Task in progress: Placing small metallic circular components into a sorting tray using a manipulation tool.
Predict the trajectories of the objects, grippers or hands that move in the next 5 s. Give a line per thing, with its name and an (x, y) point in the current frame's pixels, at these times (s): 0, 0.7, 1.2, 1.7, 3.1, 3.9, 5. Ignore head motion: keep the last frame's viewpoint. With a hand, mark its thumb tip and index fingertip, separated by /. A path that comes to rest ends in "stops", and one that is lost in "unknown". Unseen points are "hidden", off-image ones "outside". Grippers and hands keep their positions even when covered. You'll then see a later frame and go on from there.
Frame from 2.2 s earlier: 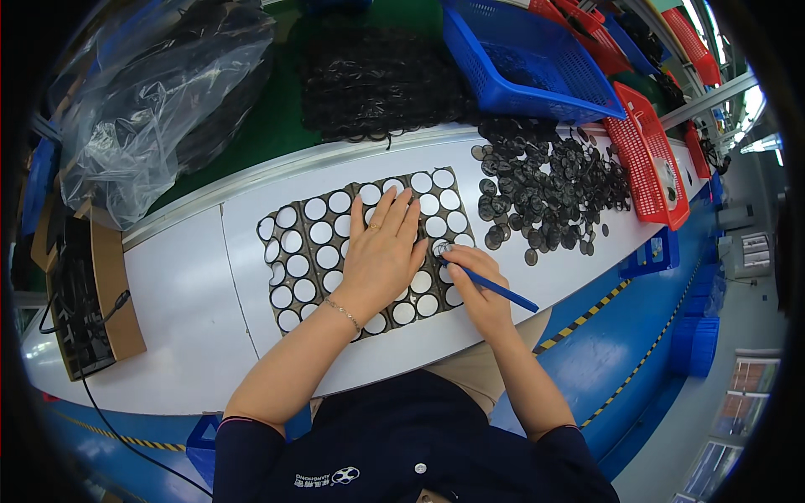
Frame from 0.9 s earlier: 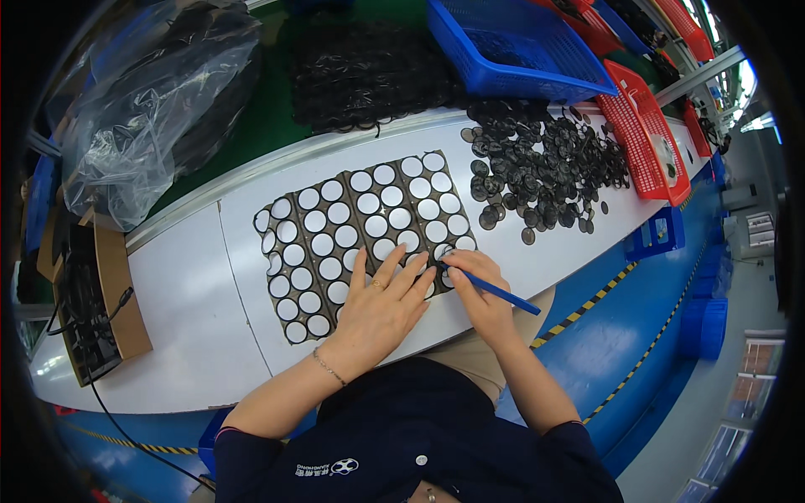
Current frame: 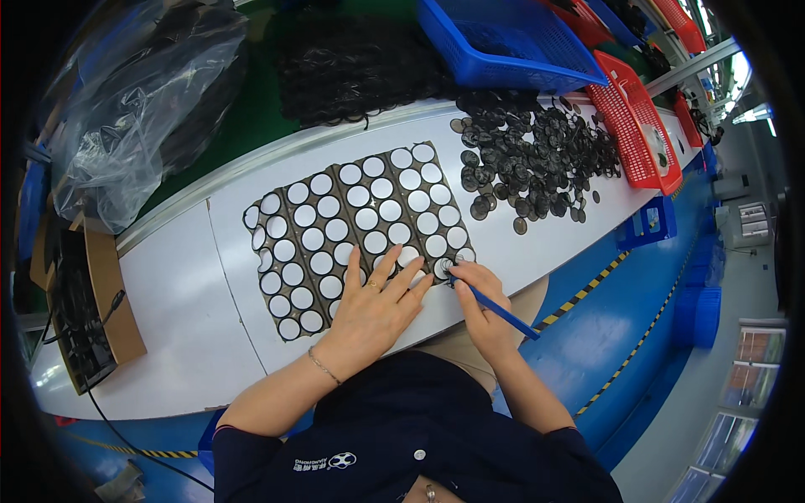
blue stick tool: (494, 306) (453, 339) (574, 227) hidden (463, 314) (495, 292) (496, 248)
left hand: (416, 307)/(426, 278) (415, 306)/(425, 280) (418, 308)/(425, 282) (419, 308)/(428, 283) (392, 317)/(401, 290) (389, 318)/(403, 293) (400, 311)/(403, 278)
right hand: (458, 287)/(453, 272) (439, 292)/(438, 273) (544, 195)/(526, 181) (510, 25)/(506, 30) (427, 298)/(426, 285) (469, 255)/(471, 235) (461, 220)/(460, 202)

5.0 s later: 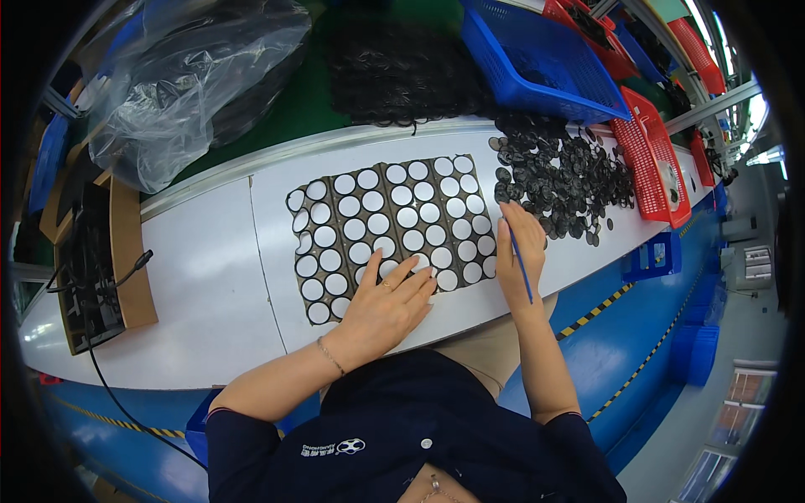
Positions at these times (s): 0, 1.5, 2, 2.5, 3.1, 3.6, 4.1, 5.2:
blue stick tool: (519, 259) (474, 241) (458, 260) (470, 215) (443, 244) (472, 206) (470, 215) (470, 195)
left hand: (424, 309)/(432, 278) (417, 276)/(415, 232) (417, 277)/(415, 233) (413, 256)/(408, 213) (410, 255)/(403, 212) (404, 246)/(395, 206) stops
right hand: (491, 230)/(492, 213) (438, 228)/(433, 217) (429, 236)/(426, 220) (436, 201)/(432, 192) (420, 214)/(418, 198) (434, 194)/(430, 187) (431, 202)/(429, 194) (432, 179)/(427, 172)

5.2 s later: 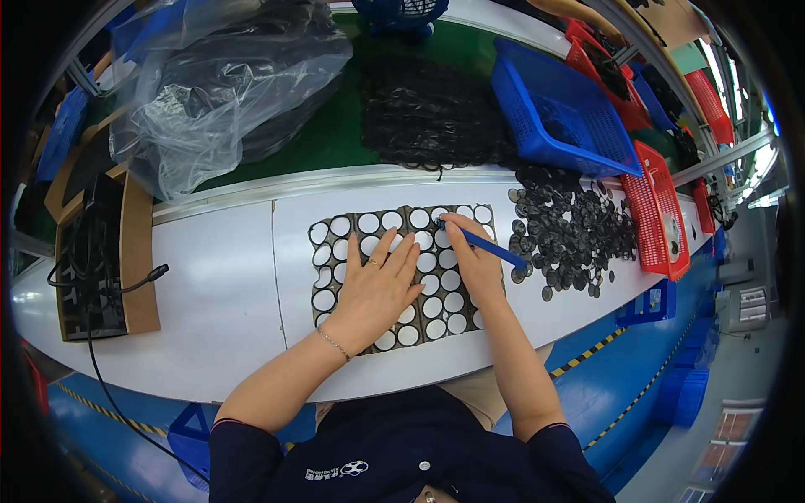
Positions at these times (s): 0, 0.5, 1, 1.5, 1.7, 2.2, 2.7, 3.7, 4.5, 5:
blue stick tool: (485, 244) (463, 257) (498, 239) (491, 217) (516, 194) (571, 124) (577, 196) (464, 247) (474, 276) (464, 274)
right hand: (451, 226)/(446, 217) (439, 231)/(440, 217) (479, 208)/(480, 196) (480, 183)/(485, 167) (508, 152)/(514, 138) (571, 96)/(560, 107) (555, 185)/(542, 194) (429, 235)/(427, 222) (444, 253)/(441, 238) (429, 262)/(425, 247)

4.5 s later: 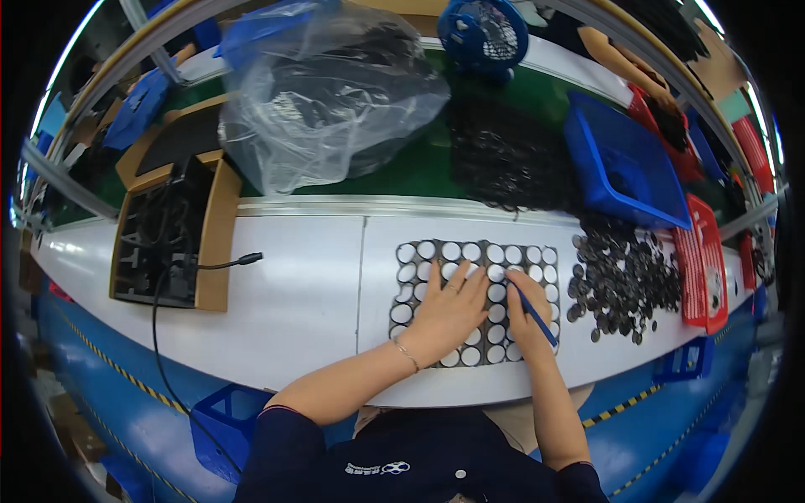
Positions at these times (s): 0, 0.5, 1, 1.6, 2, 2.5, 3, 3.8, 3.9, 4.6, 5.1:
blue stick tool: (533, 313) (525, 311) (538, 300) (523, 332) (523, 330) (521, 353) (516, 355) (522, 374) (521, 374) (555, 366) (516, 395)
right hand: (510, 289)/(510, 275) (497, 295)/(495, 282) (528, 268)/(532, 250) (496, 316)/(493, 301) (521, 294)/(526, 275) (496, 335)/(494, 321) (494, 336)/(492, 321) (496, 355)/(495, 341) (495, 355)/(495, 341) (537, 332)/(542, 317) (491, 373)/(491, 360)

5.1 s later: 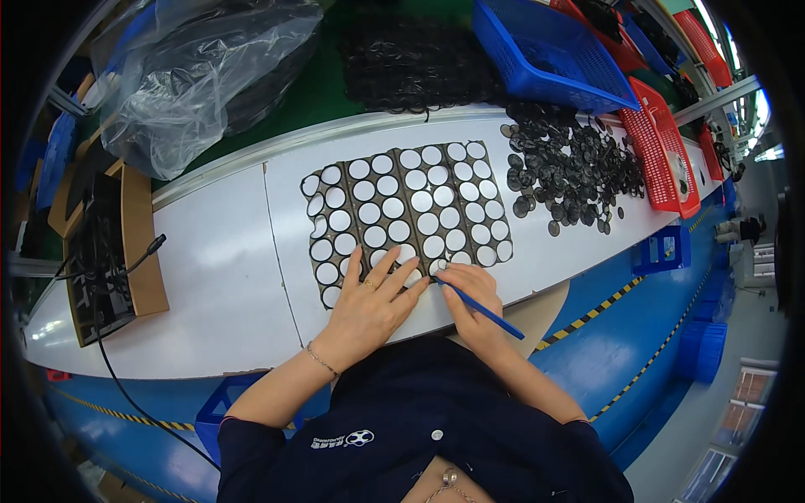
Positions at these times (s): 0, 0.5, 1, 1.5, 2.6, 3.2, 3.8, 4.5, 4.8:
blue stick tool: (479, 308) (478, 310) (504, 265) (457, 309) (459, 312) (457, 284) (442, 297) (451, 256) (451, 257)
left hand: (406, 302)/(421, 281) (407, 303)/(421, 282) (400, 300)/(413, 282) (386, 310)/(394, 289) (389, 316)/(399, 294) unknown
right hand: (444, 290)/(441, 276) (442, 293)/(440, 276) (490, 228)/(496, 207) (421, 282)/(417, 265) (439, 270)/(432, 250) (417, 275)/(410, 260) (428, 250)/(421, 229) (411, 250)/(403, 237) (410, 252)/(403, 237)

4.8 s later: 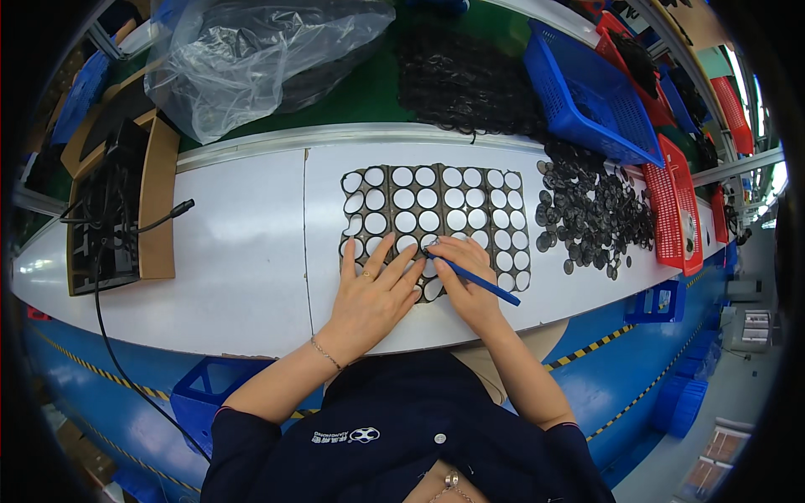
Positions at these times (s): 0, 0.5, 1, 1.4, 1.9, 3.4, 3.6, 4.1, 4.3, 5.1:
blue stick tool: (473, 278) (480, 251) (471, 255) (443, 283) (472, 230) (436, 232) (486, 189) (446, 201) (446, 201) (457, 223)
right hand: (435, 266)/(430, 250) (448, 232)/(444, 217) (435, 239)/(429, 227) (434, 236)/(429, 218) (435, 214)/(429, 202) (429, 192)/(428, 174) (457, 166)/(457, 151) (410, 191)/(405, 182) (409, 191)/(406, 183) (418, 210)/(414, 200)

